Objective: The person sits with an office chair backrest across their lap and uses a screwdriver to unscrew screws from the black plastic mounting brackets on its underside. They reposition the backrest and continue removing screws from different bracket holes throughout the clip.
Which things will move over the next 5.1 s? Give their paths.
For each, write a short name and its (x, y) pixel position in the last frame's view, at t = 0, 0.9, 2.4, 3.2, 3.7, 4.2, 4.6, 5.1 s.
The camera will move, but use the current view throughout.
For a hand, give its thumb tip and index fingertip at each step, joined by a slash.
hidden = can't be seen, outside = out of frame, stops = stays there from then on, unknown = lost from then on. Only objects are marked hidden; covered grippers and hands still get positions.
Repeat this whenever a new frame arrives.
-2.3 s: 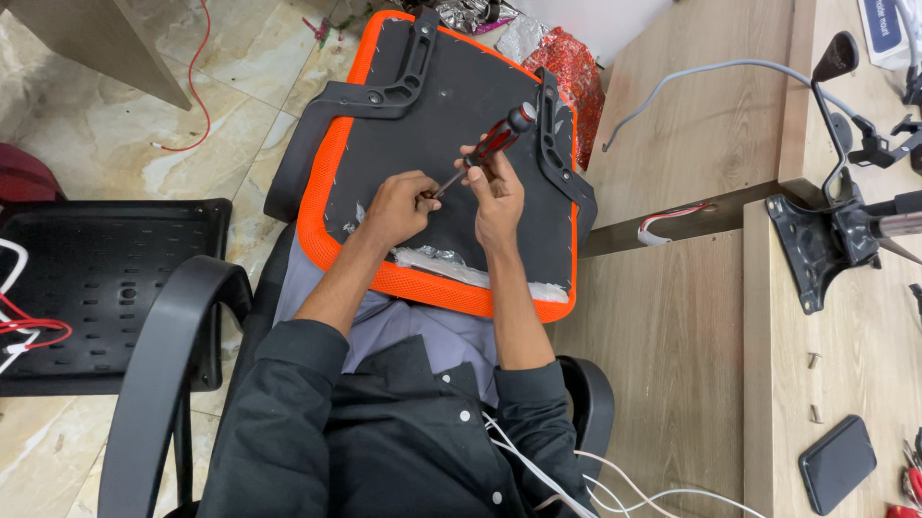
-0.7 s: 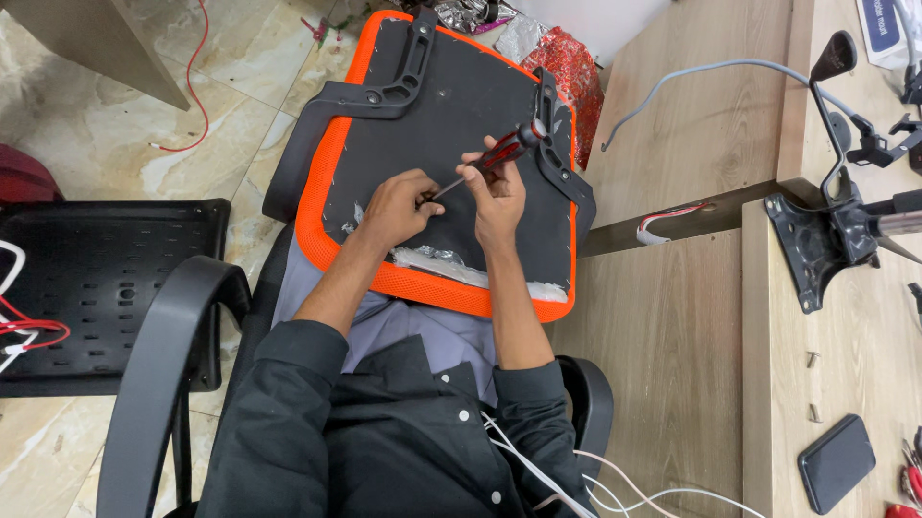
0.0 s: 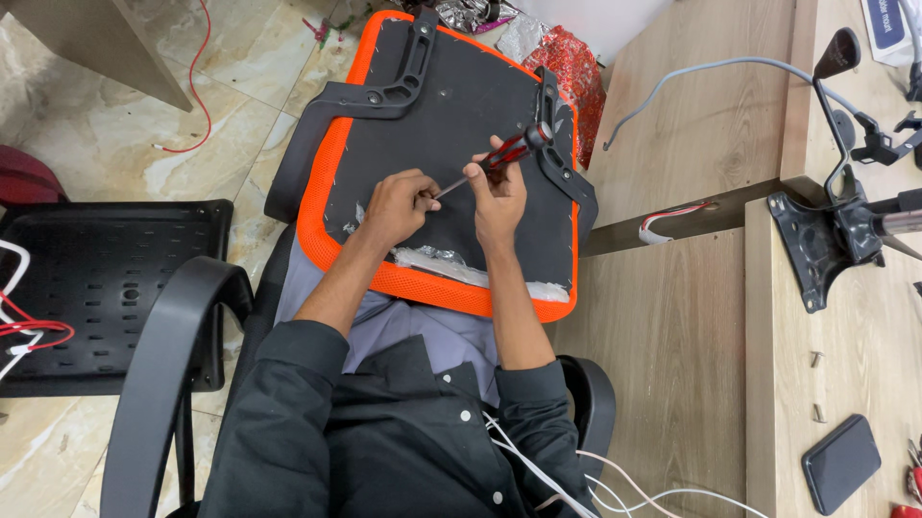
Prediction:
red and black screwdriver: (494, 160) (489, 159) (490, 163) (487, 156) (486, 157) (487, 162) (486, 156) (466, 147)
right hand: (470, 165)/(492, 138) (465, 169)/(483, 140) (458, 173)/(478, 141) (470, 172)/(481, 145) (467, 172)/(484, 147) (455, 179)/(472, 154) (468, 174)/(479, 144) (461, 175)/(466, 147)

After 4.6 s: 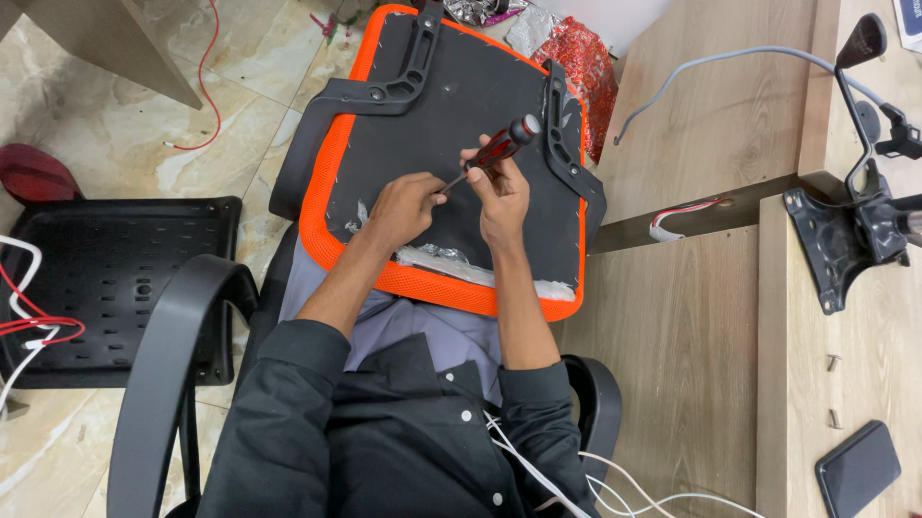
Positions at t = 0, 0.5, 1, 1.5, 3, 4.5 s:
red and black screwdriver: (490, 152) (468, 143) (490, 151) (488, 150) (475, 146) (408, 126)
left hand: (443, 195)/(442, 193) (433, 191)/(439, 186) (439, 194)/(448, 187) (438, 194)/(445, 188) (436, 197)/(444, 189) (355, 134)/(344, 96)
right hand: (471, 171)/(483, 140) (463, 172)/(469, 143) (464, 175)/(476, 143) (468, 171)/(483, 136) (457, 169)/(455, 145) (408, 148)/(412, 117)

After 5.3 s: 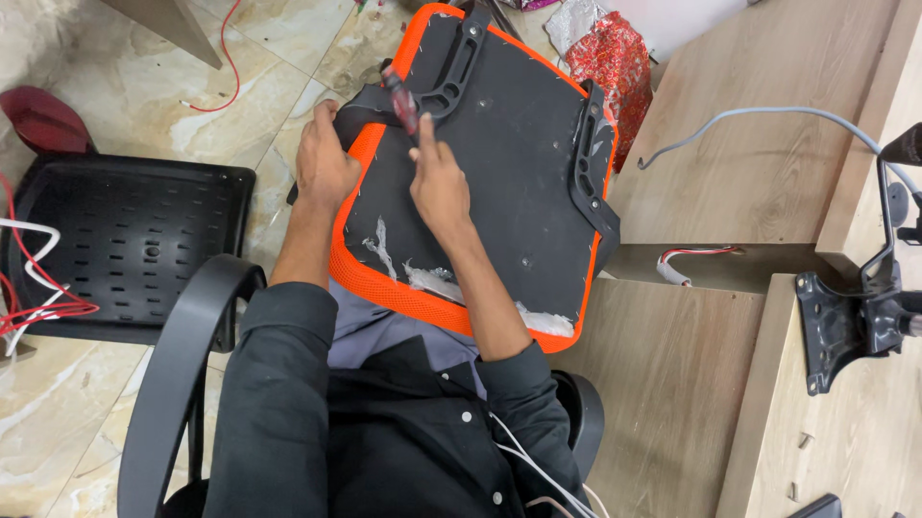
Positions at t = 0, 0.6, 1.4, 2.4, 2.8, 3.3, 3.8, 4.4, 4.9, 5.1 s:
red and black screwdriver: (413, 127) (420, 123) (422, 128) (446, 82) (427, 75) (418, 78) (419, 75) (425, 71) (415, 68) (445, 70)
orange-edged chair backrest with black brackets: (478, 181) (481, 181) (481, 177) (471, 168) (471, 170) (473, 169) stops
left hand: (354, 154)/(334, 105) (340, 149)/(336, 106) (356, 149)/(358, 96) (379, 120)/(376, 93) (350, 96)/(354, 94) (351, 95)/(354, 104) (351, 95)/(355, 105) (349, 91)/(352, 101) (363, 98)/(361, 105) (379, 105)/(357, 105)
right hand: (422, 154)/(433, 116) (421, 152)/(435, 115) (423, 154)/(408, 127) (416, 96)/(427, 77) (403, 83)/(416, 53) (390, 95)/(405, 64) (388, 99)/(396, 74) (400, 95)/(406, 66) (388, 106)/(397, 82) (418, 106)/(432, 88)

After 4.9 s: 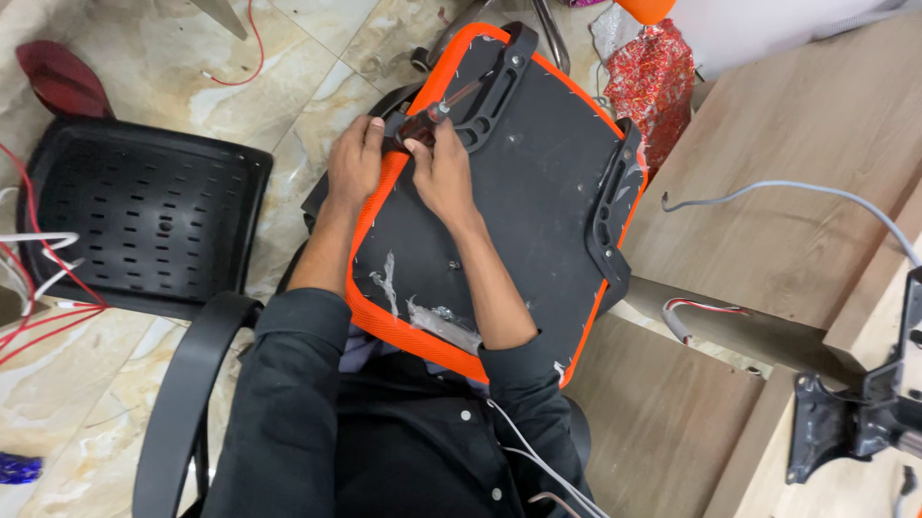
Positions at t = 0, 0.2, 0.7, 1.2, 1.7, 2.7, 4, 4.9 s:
red and black screwdriver: (445, 107) (477, 108) (474, 116) (442, 123) (448, 139) (444, 142) (484, 74) (468, 51)
left hand: (388, 126)/(385, 127) (404, 133)/(381, 126) (404, 137)/(386, 126) (409, 153)/(407, 104) (402, 156)/(410, 122) (415, 152)/(413, 110) (428, 177)/(376, 106) (425, 178)/(384, 118)
right hand: (413, 143)/(425, 120) (444, 142)/(461, 124) (441, 129)/(459, 101) (415, 132)/(427, 108) (416, 143)/(433, 125) (418, 138)/(433, 120) (451, 92)/(495, 53) (433, 83)/(481, 46)

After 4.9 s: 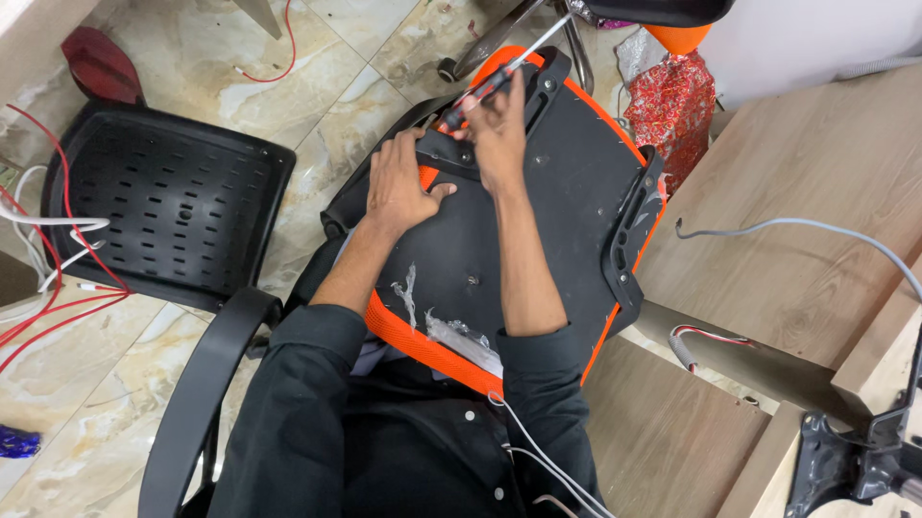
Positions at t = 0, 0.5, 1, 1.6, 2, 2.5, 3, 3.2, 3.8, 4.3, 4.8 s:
red and black screwdriver: (504, 72) (476, 76) (499, 77) (512, 74) (511, 75) (481, 92) (525, 104) (545, 116) (476, 122) (463, 105) (504, 126)
left hand: (452, 191)/(418, 131) (452, 195)/(416, 131) (451, 192)/(411, 119) (452, 193)/(418, 123) (453, 194)/(423, 124) (450, 194)/(426, 128) (425, 168)/(433, 156) (423, 165)/(426, 156) (422, 169)/(414, 143) (417, 170)/(411, 142) (420, 171)/(419, 145)
right hand: (468, 101)/(517, 68) (449, 124)/(483, 73) (462, 116)/(500, 71) (474, 117)/(513, 70) (475, 113)/(514, 74) (452, 143)/(457, 104) (481, 133)/(494, 113) (485, 132)/(517, 102) (445, 144)/(458, 120) (443, 144)/(451, 125) (459, 148)/(481, 121)

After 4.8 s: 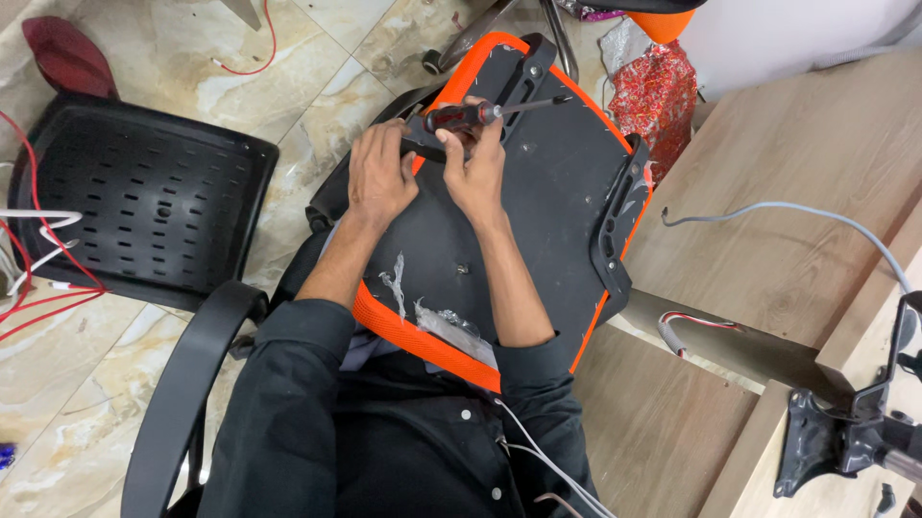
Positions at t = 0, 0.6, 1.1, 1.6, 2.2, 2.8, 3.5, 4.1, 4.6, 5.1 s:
red and black screwdriver: (491, 111) (462, 105) (503, 103) (433, 125) (495, 109) (472, 123) (466, 119) (506, 115) (506, 131) (481, 117)
left hand: (407, 159)/(405, 131) (403, 157)/(408, 128) (403, 159)/(409, 145) (396, 156)/(396, 146) (405, 163)/(418, 132) (398, 161)/(405, 137) (401, 163)/(407, 146) (402, 164)/(411, 153) (396, 165)/(400, 162) (408, 162)/(422, 136)
right hand: (446, 133)/(468, 105) (437, 141)/(451, 120) (464, 121)/(502, 81) (420, 139)/(429, 103) (462, 122)/(489, 94) (438, 135)/(457, 110) (434, 142)/(449, 117) (468, 129)/(501, 99) (467, 131)/(503, 110) (455, 142)/(471, 105)

